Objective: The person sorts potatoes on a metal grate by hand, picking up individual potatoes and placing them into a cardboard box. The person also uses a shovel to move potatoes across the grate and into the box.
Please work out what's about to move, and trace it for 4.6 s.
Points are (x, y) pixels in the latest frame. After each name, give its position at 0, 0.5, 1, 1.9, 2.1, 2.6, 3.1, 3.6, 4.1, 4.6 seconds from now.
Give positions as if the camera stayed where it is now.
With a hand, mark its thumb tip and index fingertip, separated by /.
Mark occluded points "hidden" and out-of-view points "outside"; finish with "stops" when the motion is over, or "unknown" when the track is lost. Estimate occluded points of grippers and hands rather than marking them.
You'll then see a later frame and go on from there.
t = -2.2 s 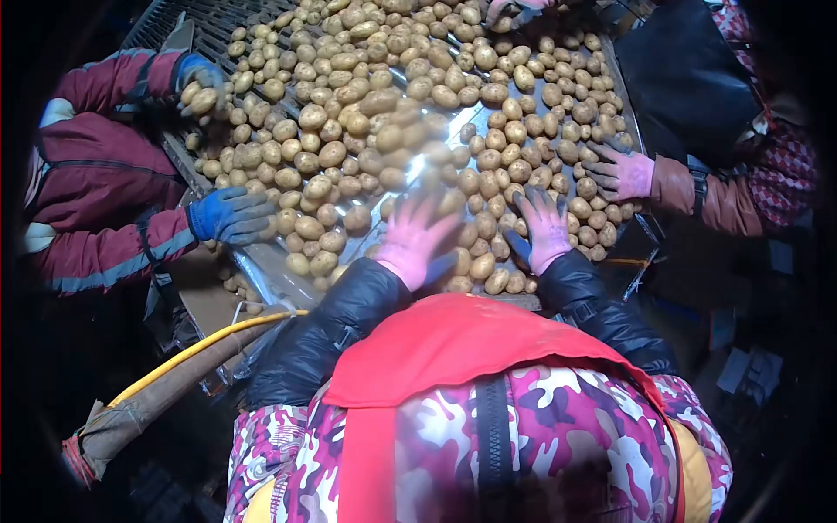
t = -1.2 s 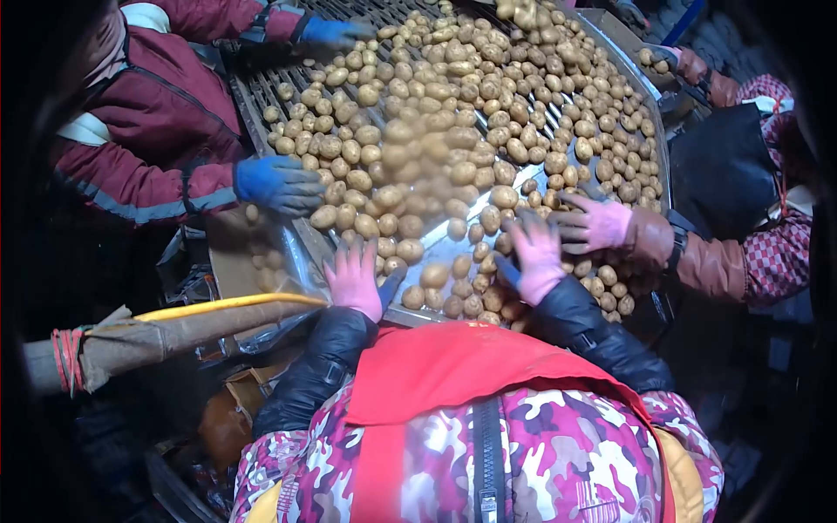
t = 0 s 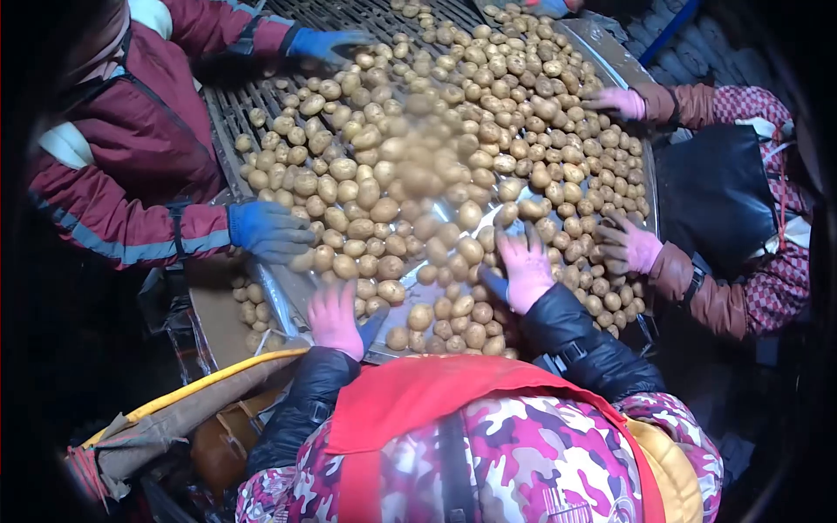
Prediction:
oval yellow potato: hidden hidden hidden hidden (460, 166) (389, 267) (372, 302) (359, 314) (343, 399) (130, 358)
small round potato: hidden hidden hidden hidden hidden (372, 298) (373, 333) (289, 362) (224, 382) (177, 394)
left hand: (379, 314)/(351, 280) (379, 314)/(351, 279) (377, 316)/(352, 278) (376, 317)/(351, 279) (374, 315)/(351, 280) (358, 289)/(377, 272) (351, 296)/(380, 292) (362, 325)/(349, 293) (337, 374)/(345, 360) (154, 382)/(160, 373)
right hand: (486, 272)/(499, 232) (424, 153)/(423, 120) (459, 250)/(455, 213) (432, 134)/(432, 134) (456, 170)/(462, 160) (390, 289)/(380, 260) (396, 303)/(383, 267) (436, 259)/(427, 237) (437, 257)/(427, 230) (440, 258)/(429, 228)

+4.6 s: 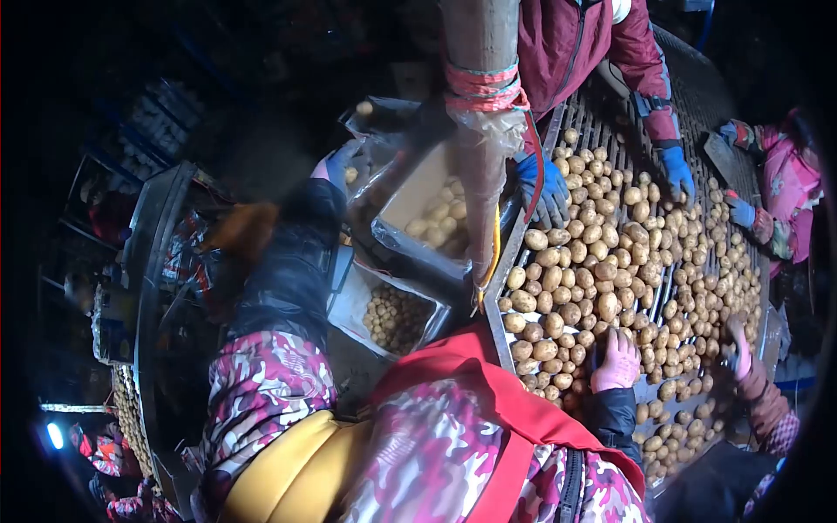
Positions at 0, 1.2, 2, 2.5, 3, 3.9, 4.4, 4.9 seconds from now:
left hand: (354, 143)/(361, 148) (526, 341)/(546, 324) (541, 310)/(559, 283) (540, 310)/(557, 282) (541, 310)/(559, 281) (562, 320)/(571, 318) (566, 306)/(564, 333) (431, 197)/(437, 210)
right hand: (598, 351)/(614, 328) (540, 363)/(552, 338) (658, 333)/(672, 319) (603, 400)/(624, 385) (676, 312)/(679, 309) (609, 290)/(612, 275) (575, 317)/(581, 305) (576, 353)/(587, 336)

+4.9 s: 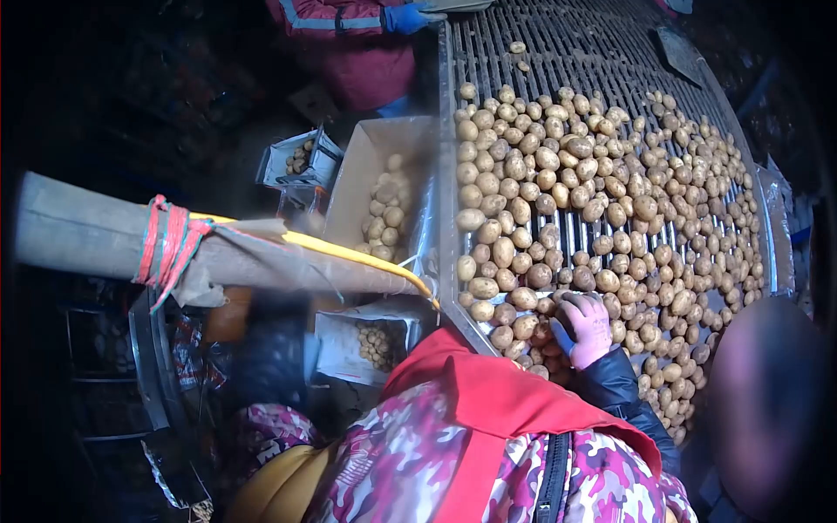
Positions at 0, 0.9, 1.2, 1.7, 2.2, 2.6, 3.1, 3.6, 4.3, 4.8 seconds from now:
round brown potato: hidden hidden hidden hidden hidden hidden hidden (621, 289) (537, 328) (511, 324)
small oval potato: hidden hidden hidden hidden hidden hidden hidden hidden (548, 353) (574, 355)
small yellow potato: hidden hidden hidden (640, 180) (677, 211) hidden hidden hidden hidden hidden
left hand: (342, 234)/(356, 240) (504, 308)/(511, 301) (510, 311)/(518, 301) (505, 313)/(516, 300) (509, 308)/(515, 299) (506, 309)/(513, 299) (506, 296)/(516, 290) (493, 314)/(504, 298) (435, 362)/(430, 326) (506, 343)/(516, 302)
right hand: (556, 324)/(561, 301) (669, 261)/(682, 242) (640, 156)/(638, 139) (637, 184)/(636, 175) (671, 211)/(672, 204) (581, 274)/(579, 267) (633, 201)/(632, 190) (605, 289)/(616, 279) (559, 299)/(527, 317) (584, 316)/(556, 311)

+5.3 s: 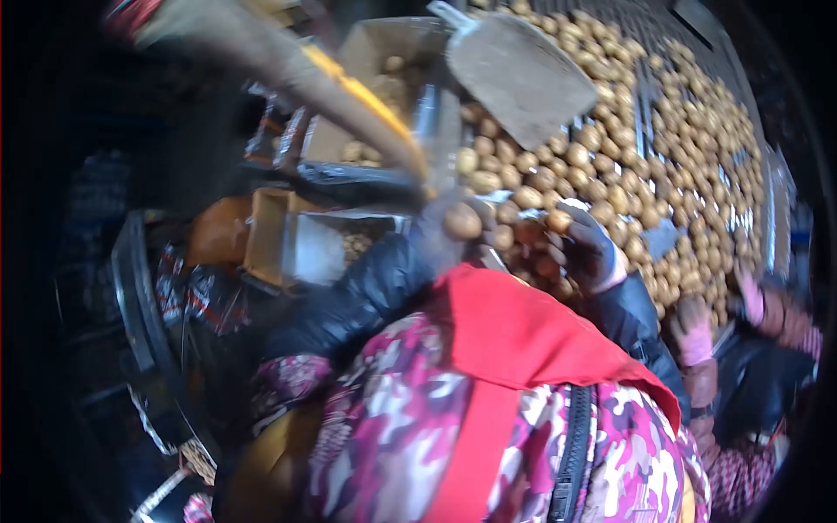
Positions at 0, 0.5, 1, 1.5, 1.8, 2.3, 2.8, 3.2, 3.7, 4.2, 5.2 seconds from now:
grey scoop shovel: (518, 76) (518, 76) (518, 76) (518, 76) (518, 76) (518, 76) (518, 76) (518, 76) (518, 76) (522, 68) (521, 40)
round brown potato: (460, 220) (434, 232) (556, 211) (472, 220) (391, 218) (364, 199) (465, 210) (539, 203) hidden hidden hidden
left hand: (459, 185)/(485, 216) (432, 204)/(448, 207) (555, 231)/(567, 195) (478, 232)/(481, 215) (395, 225)/(400, 213) (364, 208)/(375, 179) (461, 162)/(488, 201) (539, 221)/(543, 179) (554, 281)/(588, 246) (514, 112)/(528, 112) (577, 307)/(599, 289)
right hand: (570, 219)/(552, 206) (572, 228)/(565, 209) (561, 247)/(577, 201) (577, 242)/(577, 227) (577, 249)/(577, 233) (578, 257)/(579, 243) (562, 284)/(570, 266) (551, 308)/(557, 277) (585, 346)/(613, 331) (571, 358)/(601, 341) (570, 355)/(601, 340)

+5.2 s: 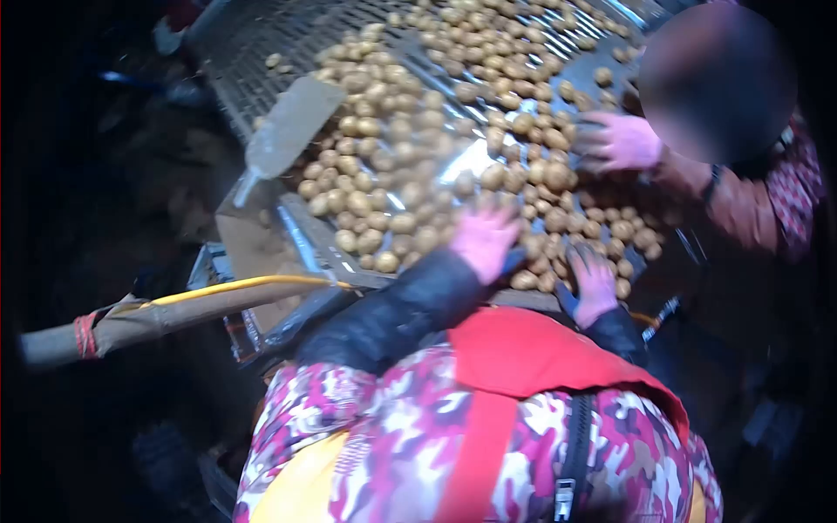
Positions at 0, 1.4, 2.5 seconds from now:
left hand: (517, 250)/(520, 217) (471, 168)/(462, 155) (437, 174)/(422, 139)
right hand: (560, 285)/(570, 248) (566, 281)/(587, 244) (626, 335)/(641, 314)

